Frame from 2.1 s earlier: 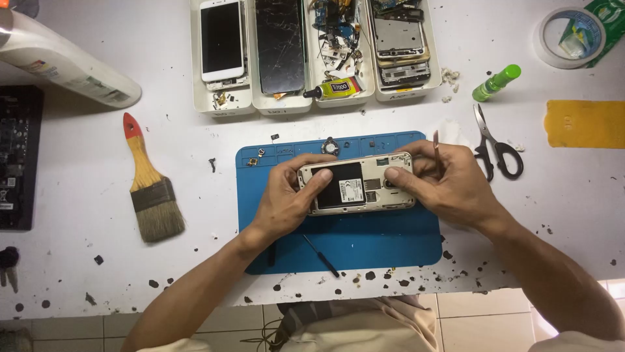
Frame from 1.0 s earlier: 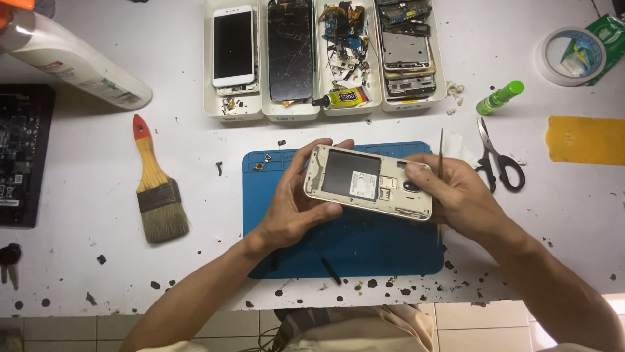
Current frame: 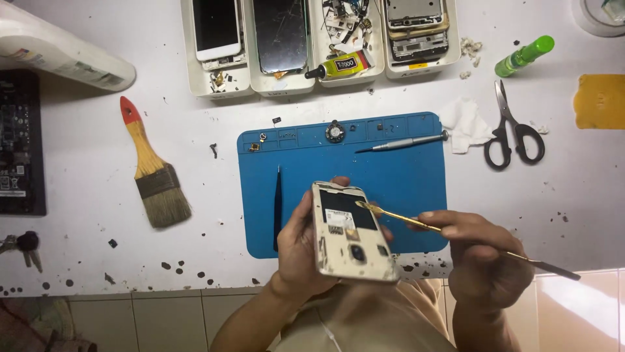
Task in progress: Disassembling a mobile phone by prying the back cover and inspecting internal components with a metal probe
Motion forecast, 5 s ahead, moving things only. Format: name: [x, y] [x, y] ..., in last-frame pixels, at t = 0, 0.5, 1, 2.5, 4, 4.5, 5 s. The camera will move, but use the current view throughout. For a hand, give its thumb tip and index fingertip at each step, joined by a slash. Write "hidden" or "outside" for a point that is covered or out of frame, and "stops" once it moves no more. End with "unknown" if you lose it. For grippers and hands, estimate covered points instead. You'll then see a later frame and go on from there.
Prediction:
white phone with back cover removed: [352, 232] [349, 245] [349, 228] [370, 231] [356, 212] [368, 219] [380, 237]
gold metal pry tool: [464, 238] [451, 241] [465, 234] [462, 196] [411, 166] [443, 203] [452, 294]
left hand: [309, 190]/[352, 181] [318, 200]/[364, 188] [317, 199]/[352, 168] [328, 257]/[380, 223] [330, 218]/[367, 192] [337, 251]/[374, 202] [354, 281]/[387, 215]
right hand: [487, 249]/[451, 233] [456, 242]/[436, 240] [503, 239]/[485, 233] [441, 204]/[455, 202] [394, 172]/[404, 168] [412, 215]/[434, 207] [405, 277]/[408, 279]

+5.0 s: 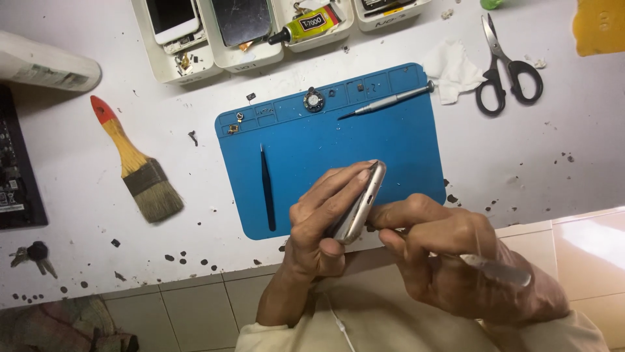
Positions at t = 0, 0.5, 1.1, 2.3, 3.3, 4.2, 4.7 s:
white phone with back cover removed: [358, 203] [323, 202] [343, 228] [345, 205] [346, 208] [344, 201] [328, 189]
gold metal pry tool: [439, 252] [428, 257] [439, 272] [437, 174] [439, 261] [390, 146] [411, 146]
left hand: [332, 252]/[366, 179] [292, 254]/[332, 177] [309, 280]/[355, 196] [310, 259]/[356, 182] [315, 267]/[355, 183] [310, 148]/[383, 168] [302, 164]/[339, 135]
right hand: [389, 241]/[394, 243] [409, 254]/[443, 270] [402, 259]/[435, 292] [399, 185]/[430, 187] [404, 250]/[438, 275] [376, 163]/[393, 149] [441, 128]/[436, 120]

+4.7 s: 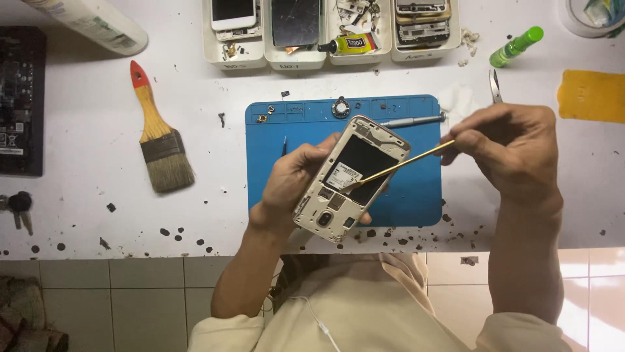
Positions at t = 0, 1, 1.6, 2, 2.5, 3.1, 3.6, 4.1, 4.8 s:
white phone with back cover removed: [351, 179] [359, 168] [360, 161] [361, 163] [362, 166] [370, 198] [369, 201] [367, 187] [352, 162]
gold metal pry tool: [430, 153] [505, 190] [518, 200] [445, 177] [438, 175] [429, 216] [422, 216] [433, 177] [390, 196]
left hand: [332, 153]/[370, 133] [328, 161]/[334, 135] [329, 166]/[329, 136] [334, 172]/[332, 144] [333, 183]/[334, 148] [330, 152]/[343, 160] [334, 154]/[347, 161] [325, 158]/[337, 157] [333, 175]/[321, 148]
right hand: [459, 140]/[454, 134] [565, 157]/[541, 158] [607, 215]/[595, 196] [494, 175]/[482, 178] [485, 175]/[471, 173] [456, 231]/[457, 229] [436, 242]/[445, 227] [475, 166]/[457, 170] [397, 202]/[387, 205]

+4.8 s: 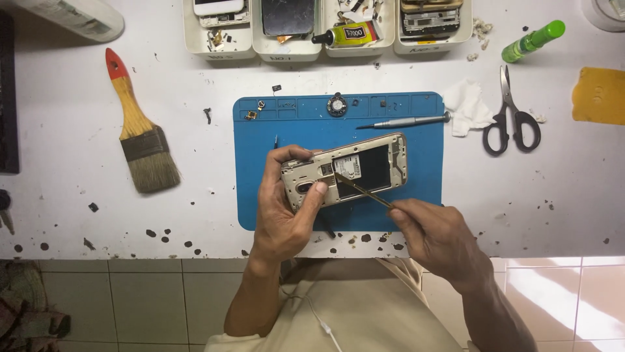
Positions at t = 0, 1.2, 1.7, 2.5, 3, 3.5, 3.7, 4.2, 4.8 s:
white phone with back cover removed: [345, 173] [335, 191] [326, 210] [335, 195] [332, 179] [322, 177] [320, 174] [357, 186] [367, 200]
gold metal pry tool: [386, 203] [401, 222] [382, 240] [381, 211] [383, 207] [381, 214] [377, 212] [410, 190] [409, 210]
left hand: [325, 187]/[312, 157] [287, 193]/[275, 171] [265, 179]/[267, 177] [281, 172]/[280, 175] [283, 173]/[275, 169] [255, 187]/[251, 185] [258, 196]/[257, 186] [334, 204]/[310, 205] [355, 217]/[365, 191]
right hand: [392, 210]/[382, 213] [411, 230]/[443, 247] [380, 254]/[410, 250] [380, 212]/[427, 213] [368, 209]/[421, 215] [362, 216]/[411, 219] [361, 214]/[413, 226] [401, 192]/[490, 203] [404, 207]/[477, 222]

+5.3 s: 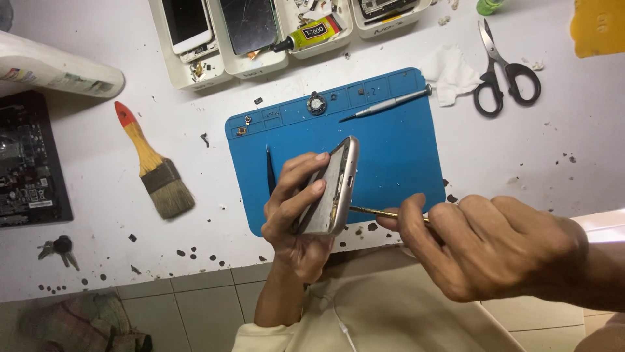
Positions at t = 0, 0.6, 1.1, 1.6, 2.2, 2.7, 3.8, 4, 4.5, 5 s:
white phone with back cover removed: [330, 190] [320, 173] [319, 185] [325, 186] [326, 184] [317, 183] [336, 187] [338, 186] [335, 185] [331, 185]
gold metal pry tool: [391, 215] [375, 200] [356, 182] [371, 183] [381, 181] [376, 185] [468, 139] [440, 151] [410, 179] [371, 175]
left hand: [324, 225]/[322, 189] [341, 215]/[327, 147] [339, 181]/[327, 157] [347, 202]/[332, 150] [347, 193]/[324, 142] [330, 184]/[311, 154] [335, 183]/[330, 166] [336, 183]/[331, 167] [335, 187]/[332, 170] [338, 184]/[331, 165]
right hand: [390, 219]/[427, 209] [390, 196]/[437, 196] [389, 170]/[431, 210] [382, 169]/[432, 196] [386, 188]/[437, 190] [382, 197]/[421, 190] [409, 162]/[420, 148] [385, 169]/[401, 153] [360, 185]/[372, 169] [340, 180]/[348, 172]

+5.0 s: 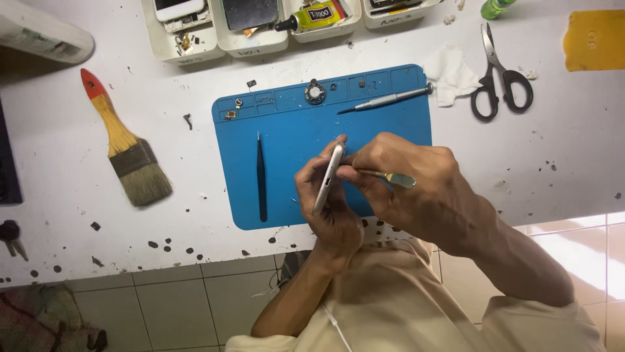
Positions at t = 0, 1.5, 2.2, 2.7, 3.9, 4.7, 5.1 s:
white phone with back cover removed: [328, 181] [335, 179] [335, 180] [338, 181] [335, 179] [333, 178] [341, 180]
gold metal pry tool: [376, 174] [383, 212] [434, 198] [453, 170] [385, 248] [400, 220] [400, 256]
left hand: [335, 181]/[329, 160] [341, 178]/[334, 141] [340, 169]/[336, 138] [341, 169]/[315, 131] [340, 165]/[327, 141] [343, 161]/[345, 137] [348, 164]/[349, 141]
right hand: [343, 177]/[352, 169] [342, 184]/[352, 200] [380, 172]/[384, 191] [401, 161]/[407, 160] [361, 209]/[368, 210] [377, 195]/[384, 194] [366, 199]/[368, 205]

